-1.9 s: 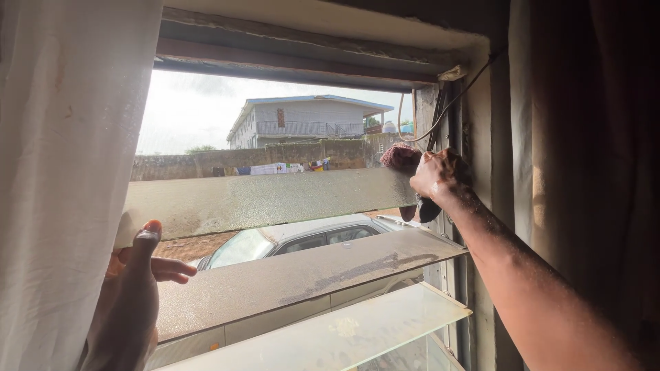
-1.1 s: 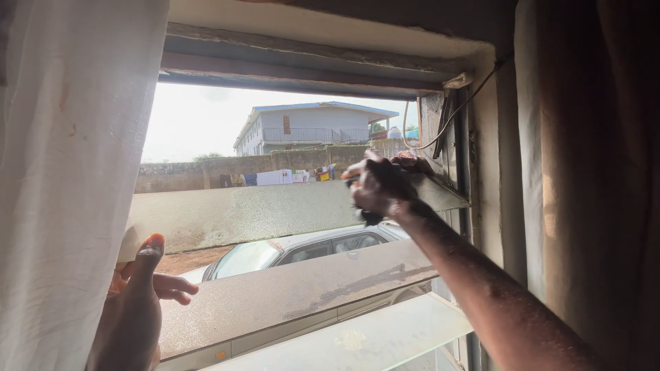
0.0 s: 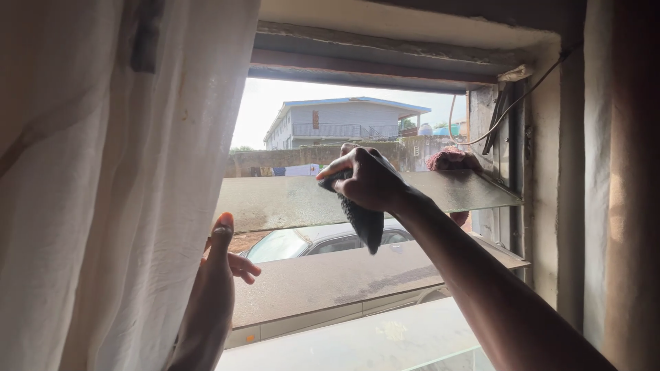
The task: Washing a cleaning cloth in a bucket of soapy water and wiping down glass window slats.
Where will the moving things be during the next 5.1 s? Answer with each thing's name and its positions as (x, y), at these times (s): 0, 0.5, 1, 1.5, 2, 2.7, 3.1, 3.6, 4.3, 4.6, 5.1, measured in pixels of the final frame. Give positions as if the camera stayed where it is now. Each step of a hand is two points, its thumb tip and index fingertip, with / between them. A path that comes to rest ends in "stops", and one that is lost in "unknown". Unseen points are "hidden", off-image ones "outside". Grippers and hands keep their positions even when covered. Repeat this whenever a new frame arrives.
dark grey cleaning cloth: (359, 208) (313, 233) (303, 199) (272, 201) (229, 201) (231, 244) (233, 219) (224, 232) (233, 253) (226, 247) (350, 251)
frosted glass window slat: (335, 202) (366, 194) (375, 201) (358, 204) (369, 207) (369, 209) (372, 206) (377, 203) (368, 200) stops
white sheer curtain: (113, 175) (113, 175) (113, 175) outside outside outside outside outside outside outside outside
left hand: (226, 218)/(228, 230) (233, 221)/(237, 241) (235, 226)/(232, 232) (102, 234)/(163, 251) (157, 234)/(164, 239) (162, 238)/(173, 245) (168, 235)/(172, 239) (173, 233)/(180, 241) (166, 235)/(182, 236) (166, 233)/(183, 234) (166, 240)/(181, 238)
right hand: (330, 191)/(310, 179) (276, 205)/(254, 195) (278, 191)/(259, 181) (253, 217)/(248, 185) (220, 209)/(208, 187) (203, 217)/(178, 198) (189, 202)/(179, 199) (192, 207)/(198, 204) (202, 216)/(193, 207) (205, 215)/(198, 200) (326, 230)/(292, 218)

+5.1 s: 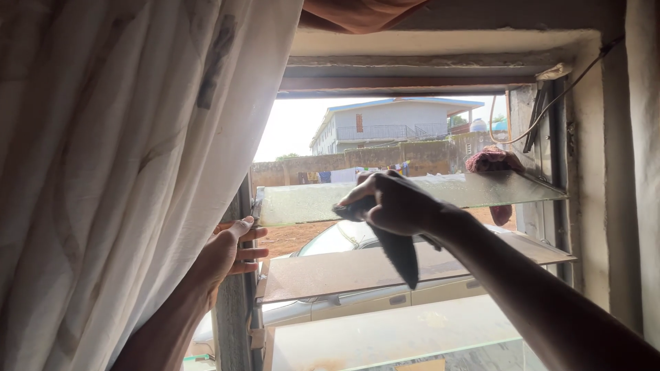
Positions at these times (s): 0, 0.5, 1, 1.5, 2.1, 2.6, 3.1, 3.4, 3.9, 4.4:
dark grey cleaning cloth: (392, 237) (292, 274) (394, 243) (314, 238) (306, 245) (511, 204) (303, 185) (295, 196) (339, 203) (533, 200)
frosted glass window slat: (412, 193) (405, 197) (406, 190) (408, 191) (408, 197) (399, 195) (411, 189) (404, 189) (404, 192) (392, 192)
white sheer curtain: (129, 170) (131, 177) (133, 179) (119, 183) (118, 198) (131, 191) (141, 183) (121, 191) (147, 180) (158, 181)
right hand: (370, 218)/(340, 208) (285, 250)/(261, 219) (375, 227)/(356, 210) (282, 207)/(270, 197) (292, 214)/(277, 206) (494, 185)/(488, 173) (309, 156)/(298, 153) (304, 157)/(295, 154) (321, 192)/(318, 187) (515, 187)/(512, 180)

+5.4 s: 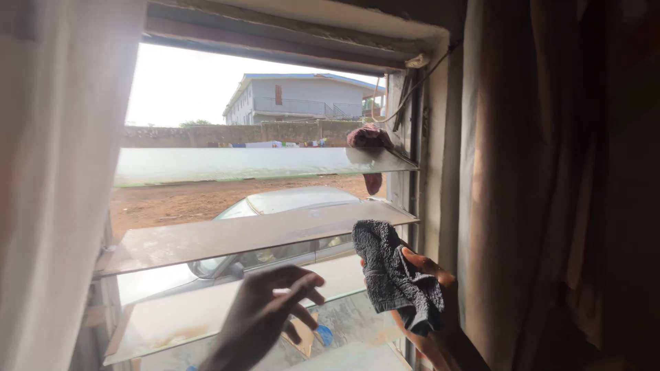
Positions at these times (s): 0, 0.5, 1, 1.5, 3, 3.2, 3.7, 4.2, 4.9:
dark grey cleaning cloth: (395, 276) outside outside outside outside outside outside outside outside
left hand: (310, 278)/(318, 286) outside outside outside outside outside outside outside outside
right hand: (407, 254)/(374, 245) outside/(450, 329) outside outside outside outside outside outside outside

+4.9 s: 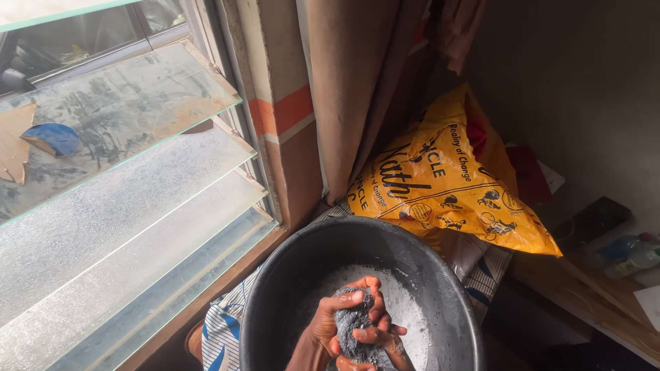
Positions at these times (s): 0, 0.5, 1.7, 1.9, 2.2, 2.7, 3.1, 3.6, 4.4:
dark grey cleaning cloth: (356, 325) (356, 332) (339, 304) (348, 294) (347, 297) (309, 281) (293, 268) (246, 290) (228, 289)
left hand: (361, 289)/(375, 289) (374, 308)/(354, 305) (317, 277)/(320, 262) (321, 280)/(325, 261) (324, 291)/(327, 284) (295, 261)/(309, 276) (251, 241)/(259, 257) (228, 244)/(239, 227) (148, 269)/(149, 240)
right hand: (362, 329)/(345, 344) (349, 358)/(347, 354) (355, 309)/(349, 300) (365, 286)/(353, 283) (364, 261)/(360, 255) (366, 259)/(341, 236) (321, 253)/(308, 231) (312, 265)/(292, 254) (302, 242)/(284, 245)

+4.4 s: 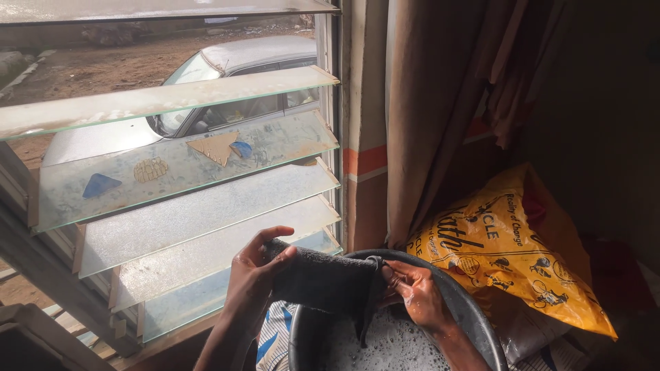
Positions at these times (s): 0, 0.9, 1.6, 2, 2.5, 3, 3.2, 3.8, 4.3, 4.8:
dark grey cleaning cloth: (328, 284) (342, 280) (336, 276) (325, 188) (248, 145) (307, 112) (364, 64) outside outside outside
left hand: (293, 248)/(295, 233) (289, 248)/(294, 256) (266, 225)/(281, 240) (315, 179)/(319, 171) (240, 122)/(239, 112) (275, 90)/(265, 98) outside outside outside outside
right hand: (385, 270)/(369, 270) (393, 231)/(385, 228) (386, 247)/(371, 243) (338, 195)/(329, 176) (303, 150)/(305, 138) (368, 143)/(368, 123) (401, 24)/(406, 19) outside outside outside

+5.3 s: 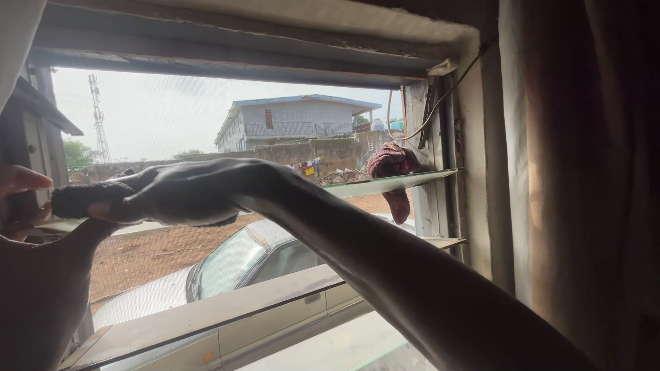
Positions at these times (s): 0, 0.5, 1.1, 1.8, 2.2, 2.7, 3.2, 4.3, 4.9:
dark grey cleaning cloth: (98, 200) (416, 164) (439, 190) (112, 240) (319, 231) (361, 221) (104, 272) (446, 199) (354, 204)
frosted glass window slat: (304, 196) (273, 203) (272, 207) (273, 202) (273, 207) (273, 209) (283, 202) (276, 208) (276, 201)
white sheer curtain: (15, 41) outside outside outside outside outside outside outside outside
left hand: (134, 215)/(52, 187) (110, 203)/(93, 201) (117, 191)/(95, 197) (94, 195)/(100, 183) (89, 196)/(78, 198) (102, 193)/(92, 199) (105, 191)/(101, 193) (96, 182)/(94, 191) (107, 183)/(98, 193)
right hand: (99, 214)/(91, 206) (415, 174)/(401, 160) (451, 167)/(468, 163) (76, 252)/(81, 239) (324, 240)/(317, 227) (357, 231)/(359, 220) (138, 299)/(129, 280) (456, 171)/(470, 173) (361, 195)/(372, 185)

